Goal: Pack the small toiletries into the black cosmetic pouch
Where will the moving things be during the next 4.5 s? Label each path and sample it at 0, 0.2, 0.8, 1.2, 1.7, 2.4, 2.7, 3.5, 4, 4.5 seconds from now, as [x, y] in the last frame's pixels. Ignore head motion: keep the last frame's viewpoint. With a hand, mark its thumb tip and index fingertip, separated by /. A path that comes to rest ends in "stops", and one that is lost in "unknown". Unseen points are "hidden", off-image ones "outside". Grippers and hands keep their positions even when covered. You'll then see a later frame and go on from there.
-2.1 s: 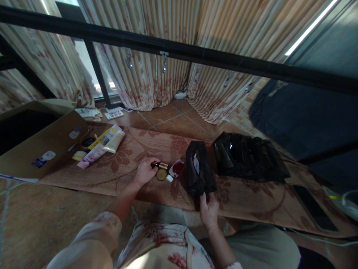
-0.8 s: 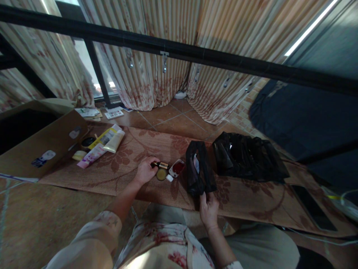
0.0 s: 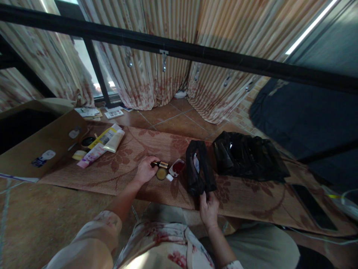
left hand: [155, 167]/[160, 163] [155, 167]/[160, 163] [155, 167]/[160, 163] [155, 167]/[160, 163] [155, 166]/[160, 163] [158, 162]/[157, 157] [156, 159]/[156, 156] [154, 157]/[156, 157] [154, 159]/[155, 156] [153, 161]/[155, 156]

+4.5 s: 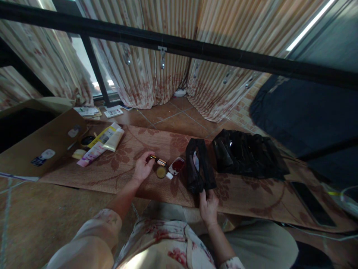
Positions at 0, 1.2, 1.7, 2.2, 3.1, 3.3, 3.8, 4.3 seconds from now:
left hand: [153, 159]/[155, 155] [155, 160]/[156, 155] [156, 159]/[156, 156] [156, 158]/[158, 158] [157, 160]/[158, 159] [157, 163]/[157, 163] [158, 165]/[159, 161] [159, 163]/[160, 159]

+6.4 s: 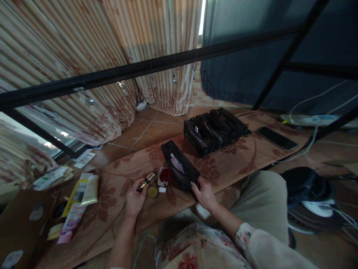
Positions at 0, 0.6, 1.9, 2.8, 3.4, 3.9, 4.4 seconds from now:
left hand: [147, 184]/[146, 179] [147, 184]/[146, 179] [147, 183]/[146, 179] [147, 184]/[146, 181] [148, 184]/[146, 181] [148, 184]/[146, 180] [140, 179]/[142, 179]

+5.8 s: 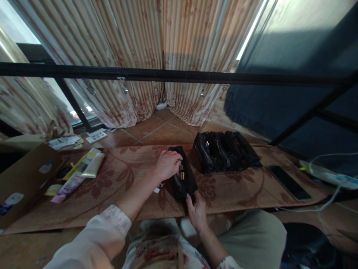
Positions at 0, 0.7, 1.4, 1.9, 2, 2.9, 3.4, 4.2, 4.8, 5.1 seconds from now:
small round gold and black jar: hidden [146, 188] [142, 179] [142, 177] [143, 178] [144, 179] [144, 181] [147, 176] stops
left hand: [180, 162]/[183, 163] [147, 194]/[147, 176] [137, 175]/[145, 174] [144, 176]/[147, 175] [146, 178]/[147, 176] [138, 172]/[149, 175] [145, 176]/[148, 178] [146, 181]/[147, 168] [149, 183]/[148, 171] [152, 187]/[149, 173]

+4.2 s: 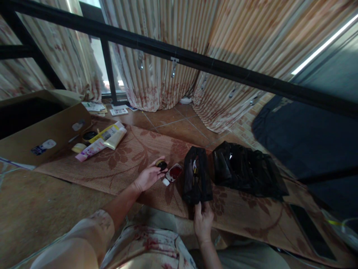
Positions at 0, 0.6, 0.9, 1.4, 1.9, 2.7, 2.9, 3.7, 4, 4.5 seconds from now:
left hand: [161, 170]/[164, 157] [164, 173]/[164, 161] [165, 178]/[166, 163] [165, 176]/[165, 163] [167, 174]/[165, 165] [166, 172]/[164, 166] [166, 172]/[164, 167] [165, 170]/[163, 167] [165, 168]/[163, 167] [162, 168]/[162, 166]

